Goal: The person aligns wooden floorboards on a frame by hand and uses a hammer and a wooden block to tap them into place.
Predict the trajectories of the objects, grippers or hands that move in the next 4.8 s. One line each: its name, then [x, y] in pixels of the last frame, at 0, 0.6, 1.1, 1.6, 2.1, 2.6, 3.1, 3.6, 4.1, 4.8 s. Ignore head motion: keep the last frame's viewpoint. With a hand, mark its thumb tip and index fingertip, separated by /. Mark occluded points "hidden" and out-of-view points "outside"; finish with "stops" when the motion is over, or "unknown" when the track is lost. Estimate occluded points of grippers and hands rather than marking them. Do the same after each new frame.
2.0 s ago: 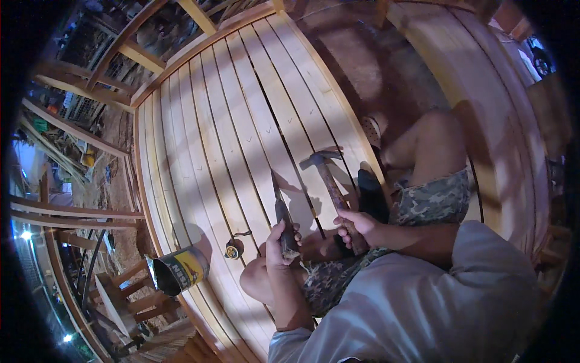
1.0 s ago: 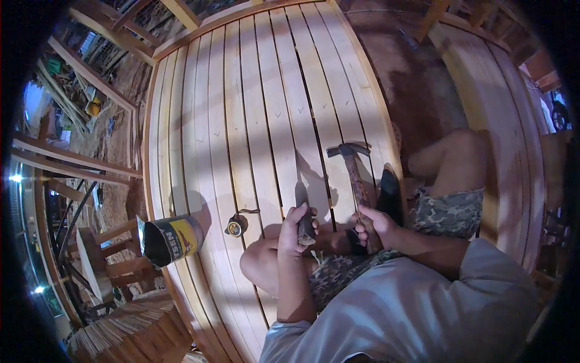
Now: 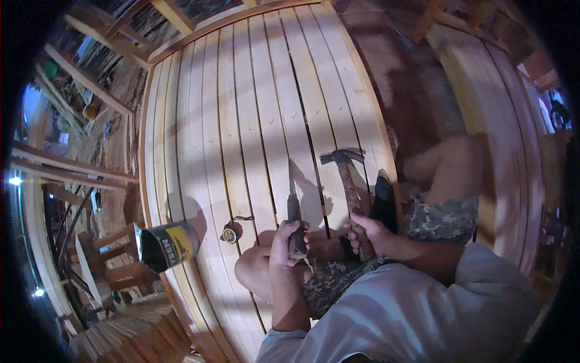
claw hammer with wooden handle: [352, 195] [331, 162] [314, 89] [314, 95] [301, 129] [300, 134] [344, 141] [370, 169] [379, 193] [400, 209]
left hand: [297, 223]/[302, 226] [303, 218]/[307, 220] [303, 219]/[305, 221] [302, 221]/[306, 224] [302, 220]/[306, 222] [301, 215]/[306, 217] [299, 209]/[301, 212] [317, 208]/[318, 212] [317, 207]/[318, 210] [301, 213]/[300, 217]
right hand: [354, 215]/[348, 227] [336, 194]/[341, 192] [308, 146]/[310, 137] [316, 145]/[315, 143] [310, 153]/[314, 155] [308, 155]/[318, 161] [348, 171]/[356, 178] [372, 197]/[379, 200] [377, 214]/[381, 218] [403, 227]/[409, 234]

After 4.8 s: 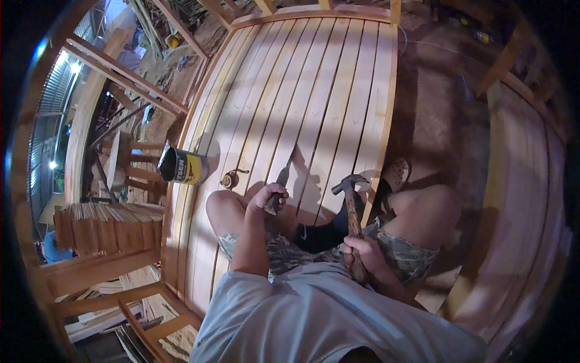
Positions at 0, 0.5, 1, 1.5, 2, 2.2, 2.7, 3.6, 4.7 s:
claw hammer with wooden handle: [353, 222] [350, 219] [342, 198] [341, 199] [343, 202] [342, 203] [339, 204] [340, 204] [325, 134]
wide-blade chisel: [283, 178] [291, 179] [288, 176] [295, 177] [298, 179] [299, 179] [296, 179] stops
left hand: [284, 188]/[283, 192] [293, 189]/[296, 197] [294, 181]/[304, 188] [302, 180]/[302, 187] [303, 182]/[306, 188] [304, 183]/[307, 189] [305, 189]/[304, 190] [300, 189]/[299, 189] [300, 189]/[302, 192]
right hand: [347, 239]/[350, 248] [341, 235]/[342, 243] [332, 220]/[338, 222] [334, 223]/[338, 223] [334, 224]/[339, 225] [332, 223]/[337, 225] [329, 224]/[334, 225] [328, 224]/[336, 221] [319, 160]/[326, 161]

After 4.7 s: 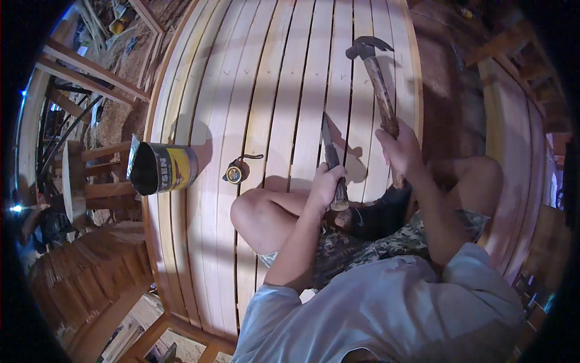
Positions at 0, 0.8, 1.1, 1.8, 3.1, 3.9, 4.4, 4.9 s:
claw hammer with wooden handle: [382, 102] [365, 89] [361, 106] [440, 128] [444, 92] [438, 97] [427, 101] [423, 101]
wide-blade chisel: [332, 157] [329, 157] [329, 157] [364, 173] [400, 157] [400, 157] [401, 157] [407, 163]
left hand: [344, 169]/[341, 172] [343, 170]/[340, 172] [344, 169]/[340, 172] [371, 190]/[367, 192] [401, 165]/[401, 166] [400, 178]/[401, 179] [401, 177]/[402, 178] [411, 180]/[408, 181]
right hand: [379, 133]/[382, 133] [370, 109]/[374, 117] [366, 119]/[375, 119] [430, 132]/[430, 139] [451, 111]/[449, 111] [448, 120]/[452, 121] [440, 118]/[442, 121] [435, 115]/[437, 114]

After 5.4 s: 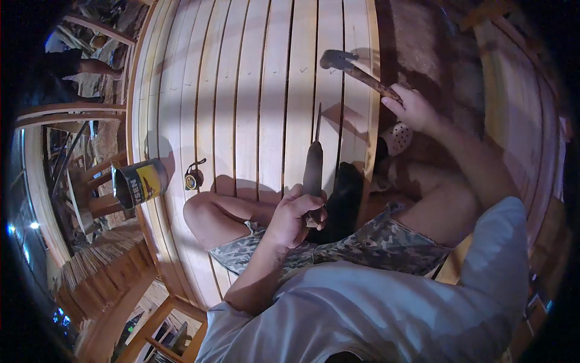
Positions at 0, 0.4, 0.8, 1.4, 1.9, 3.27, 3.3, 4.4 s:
claw hammer with wooden handle: [370, 81] [410, 81] [384, 81] [377, 83] [363, 102] [370, 137] [370, 133] [363, 153]
wide-blade chisel: [314, 163] [314, 165] [314, 165] [296, 161] [298, 167] [288, 147] stops
left hand: [317, 200]/[319, 192] [318, 201]/[320, 194] [320, 202]/[321, 195] [302, 188]/[302, 185] [303, 189]/[305, 189] [285, 164]/[296, 158] [283, 164]/[295, 158] [278, 164]/[287, 158]
right hand: [384, 99]/[391, 97] [395, 98]/[394, 84] [384, 96]/[388, 90] [375, 86]/[376, 98] [356, 95]/[355, 109] [358, 147]/[360, 150] [359, 146]/[362, 147] [353, 168]/[353, 170]

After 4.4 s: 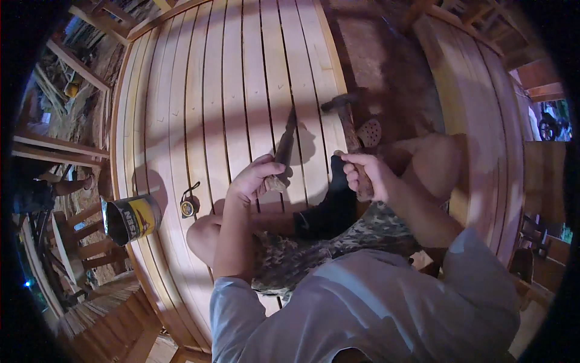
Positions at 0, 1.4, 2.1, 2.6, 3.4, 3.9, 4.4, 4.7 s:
claw hammer with wooden handle: [352, 141] [306, 109] [319, 95] [298, 109] [315, 105] [316, 99] [337, 82] [321, 120]
wide-blade chisel: [285, 148] [283, 146] [282, 147] [273, 152] [225, 162] [186, 182] stops
left hand: [281, 164]/[285, 162] [278, 170]/[281, 165] [283, 169]/[287, 162] [284, 165]/[288, 158] [252, 194]/[243, 188] [213, 166]/[200, 171] [251, 156]/[236, 165] [254, 156]/[237, 163]
right hand: [347, 155]/[347, 157] [317, 129]/[324, 135] [313, 132]/[316, 130] [304, 125]/[315, 128] [306, 118]/[310, 122] [313, 120]/[320, 122] [329, 105]/[325, 119] [318, 126]/[321, 139]

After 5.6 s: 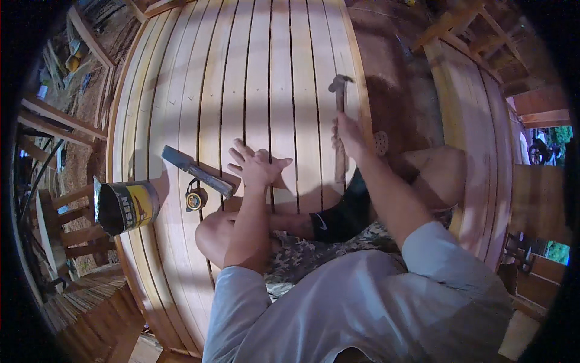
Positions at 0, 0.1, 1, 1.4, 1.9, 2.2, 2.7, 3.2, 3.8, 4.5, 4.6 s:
claw hammer with wooden handle: [341, 125] [341, 111] [342, 104] [328, 116] [332, 109] [323, 121] [323, 94] [313, 116] [298, 74] [285, 110] [288, 101]
left hand: [287, 161]/[263, 155] [284, 160]/[259, 158] [271, 152]/[249, 159] [272, 151]/[250, 159] [271, 148]/[250, 158] [269, 145]/[258, 153] [269, 148]/[264, 154] [271, 147]/[265, 154] [239, 147]/[237, 155] stops
right hand: [338, 111]/[334, 127] [340, 101]/[336, 117] [341, 102]/[338, 119] [326, 104]/[325, 119] [327, 109]/[328, 123] [321, 121]/[320, 135] [319, 114]/[317, 118] [317, 117]/[317, 126] [304, 91]/[300, 107] [292, 111]/[293, 113] [291, 111]/[295, 120]

